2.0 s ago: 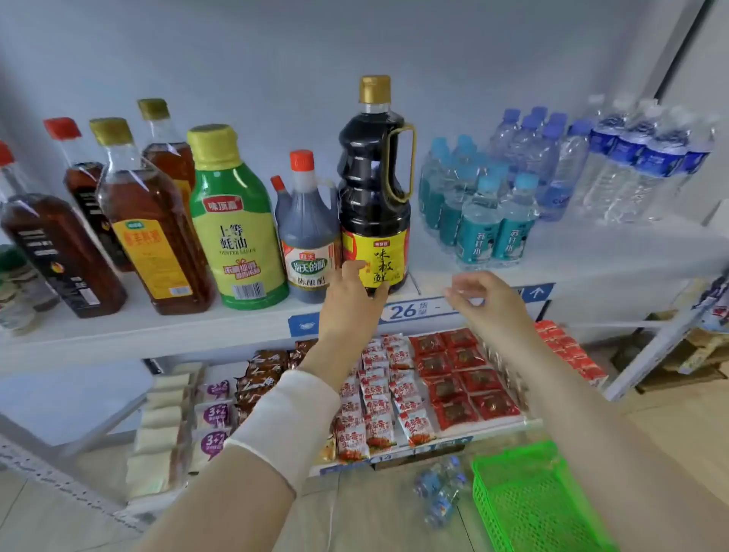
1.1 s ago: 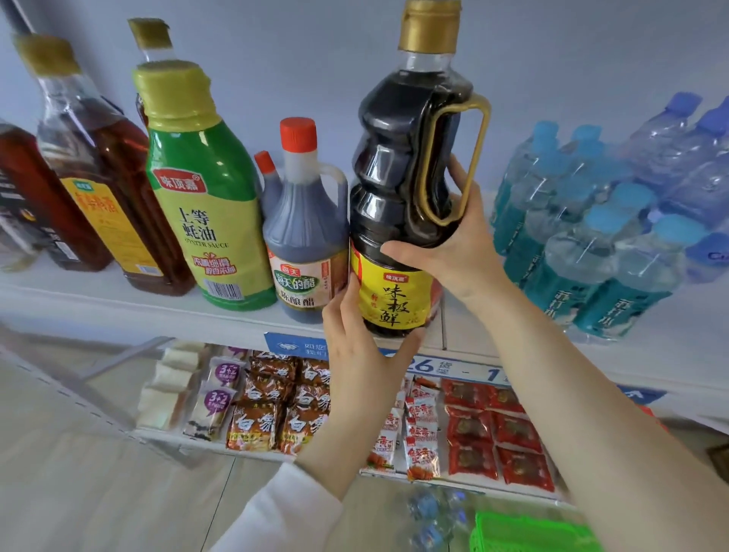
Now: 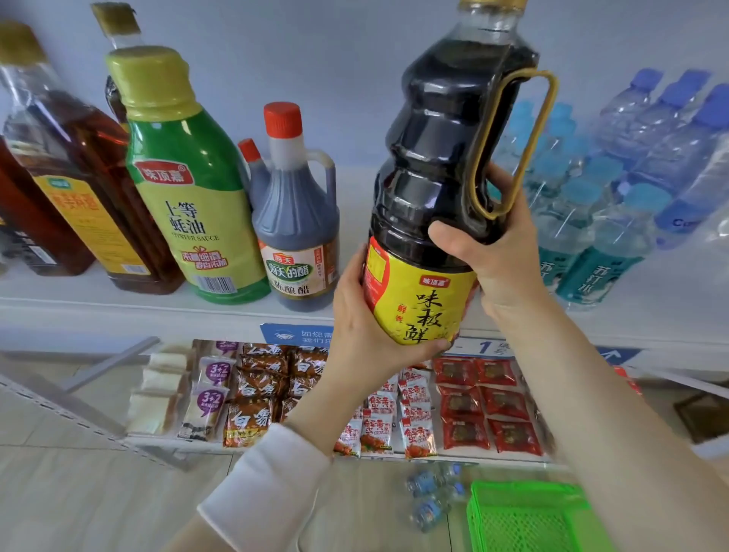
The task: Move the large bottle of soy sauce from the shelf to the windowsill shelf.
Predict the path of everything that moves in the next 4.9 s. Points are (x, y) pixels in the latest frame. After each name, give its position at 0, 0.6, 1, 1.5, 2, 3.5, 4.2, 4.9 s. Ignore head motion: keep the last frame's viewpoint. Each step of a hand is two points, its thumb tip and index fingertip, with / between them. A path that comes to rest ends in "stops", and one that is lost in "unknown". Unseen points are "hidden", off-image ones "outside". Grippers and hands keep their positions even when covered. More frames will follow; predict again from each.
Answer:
large dark soy sauce bottle with gold cap: (444, 193) (397, 326) outside hidden hidden hidden hidden hidden
left hand: (448, 343)/(374, 242) outside/(295, 434) outside unknown
right hand: (426, 232)/(466, 166) (385, 480)/(427, 286) unknown

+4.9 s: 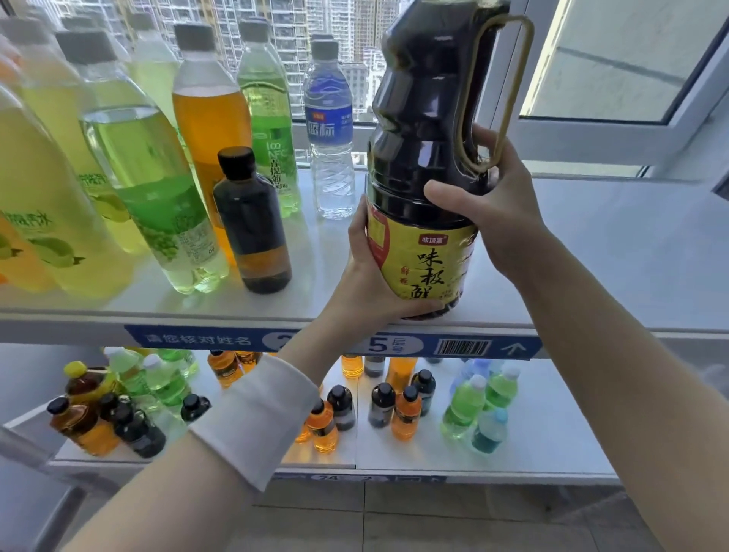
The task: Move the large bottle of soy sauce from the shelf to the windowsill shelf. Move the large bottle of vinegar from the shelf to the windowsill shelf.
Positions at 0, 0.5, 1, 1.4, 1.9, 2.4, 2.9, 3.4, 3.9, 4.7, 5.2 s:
large dark soy sauce bottle with gold cap: (431, 159) (433, 169) (431, 175) (429, 176) (429, 181) (395, 295) hidden hidden hidden hidden hidden
left hand: (439, 299)/(365, 202) (438, 300)/(368, 205) (407, 284)/(377, 222) (399, 279)/(381, 225) (405, 280)/(376, 226) (363, 496)/(370, 438) outside unknown
right hand: (422, 191)/(449, 134) (426, 203)/(448, 147) (443, 267)/(451, 213) (442, 268)/(451, 215) (435, 269)/(463, 220) (413, 537)/(455, 495) outside unknown

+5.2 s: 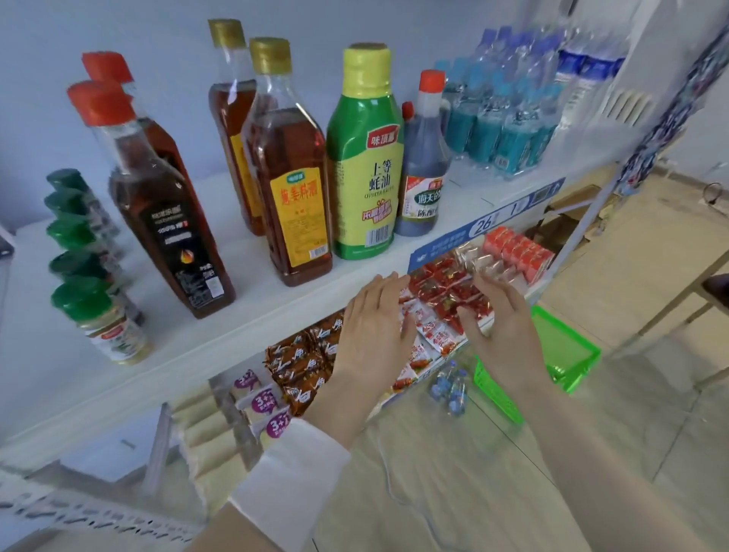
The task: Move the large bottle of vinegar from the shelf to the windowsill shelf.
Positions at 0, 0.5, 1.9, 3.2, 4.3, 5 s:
vinegar jug with red cap and spout: (423, 165) (423, 165) (456, 148) hidden hidden hidden
left hand: (409, 310)/(403, 272) (426, 238)/(412, 215) (478, 213)/(426, 198) unknown
right hand: (459, 308)/(472, 278) (461, 198)/(460, 173) (483, 154)/(444, 132) unknown

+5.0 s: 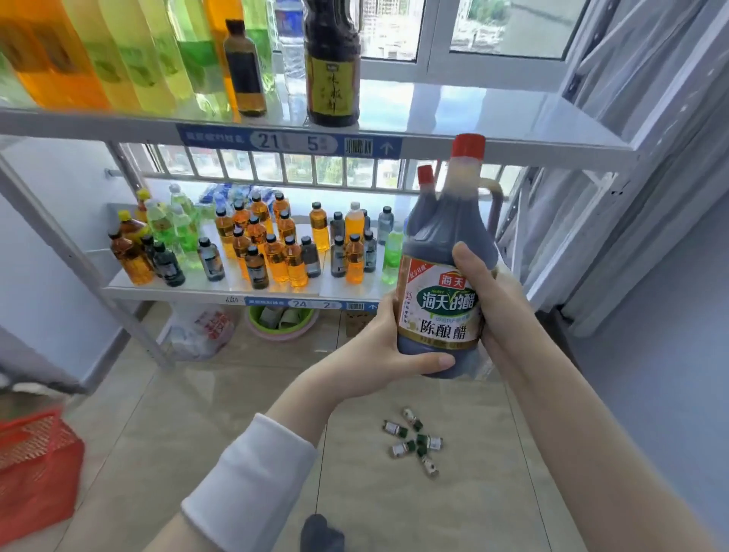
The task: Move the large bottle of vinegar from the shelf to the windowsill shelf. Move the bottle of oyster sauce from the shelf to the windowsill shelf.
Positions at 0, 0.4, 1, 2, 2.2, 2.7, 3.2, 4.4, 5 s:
vinegar jug with red cap and spout: (449, 273) (397, 150) (408, 64) (392, 65) (392, 65) (388, 67) (386, 66) (367, 123) hidden
left hand: (451, 356)/(420, 282) (399, 210)/(385, 171) (404, 123)/(388, 92) (384, 123)/(367, 94) (379, 127)/(366, 103) (373, 125)/(365, 105) (372, 126)/(363, 105) (348, 315)/(363, 295) outside
right hand: (450, 251)/(438, 246) (394, 125)/(396, 135) (404, 49)/(407, 56) (387, 71)/(396, 60) (394, 70)/(401, 64) (394, 87)/(402, 79) (392, 86)/(400, 76) (366, 338)/(397, 322) outside

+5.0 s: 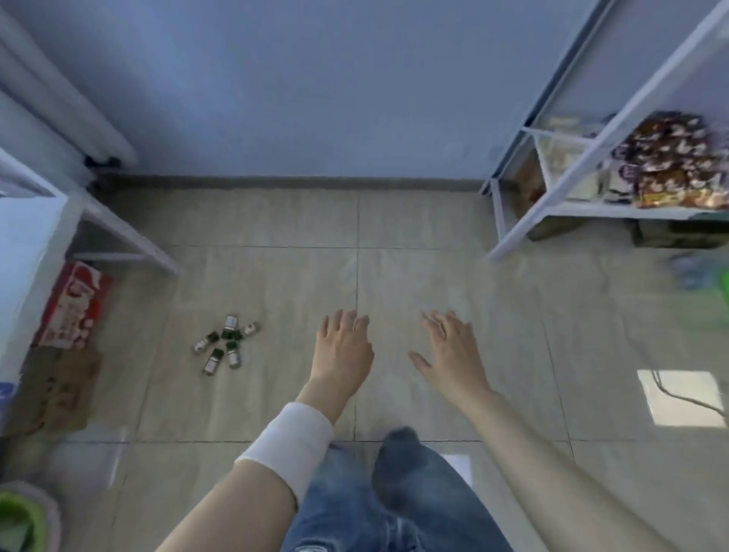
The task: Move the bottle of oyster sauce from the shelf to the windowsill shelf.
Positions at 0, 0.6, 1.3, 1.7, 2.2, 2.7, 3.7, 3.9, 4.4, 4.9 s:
left hand: (369, 335)/(365, 305) (639, 240)/(640, 215) outside outside outside outside outside outside outside outside
right hand: (411, 352)/(425, 315) (673, 265)/(698, 242) outside outside outside outside outside outside outside outside

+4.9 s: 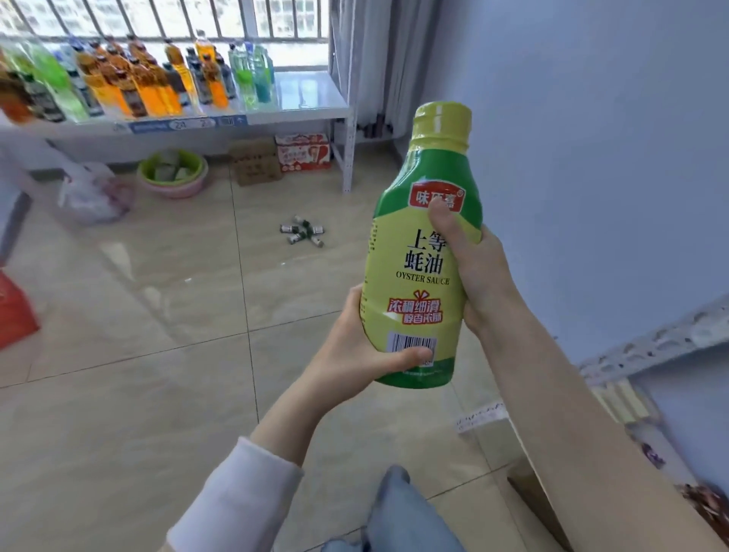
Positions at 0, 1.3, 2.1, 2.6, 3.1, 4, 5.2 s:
green oyster sauce bottle with yellow cap: (423, 256) outside outside outside outside outside outside
left hand: (430, 357)/(392, 290) (275, 8)/(261, 5) outside outside outside outside (244, 49)/(245, 41)
right hand: (427, 209)/(420, 214) outside outside outside outside outside (249, 59)/(267, 47)

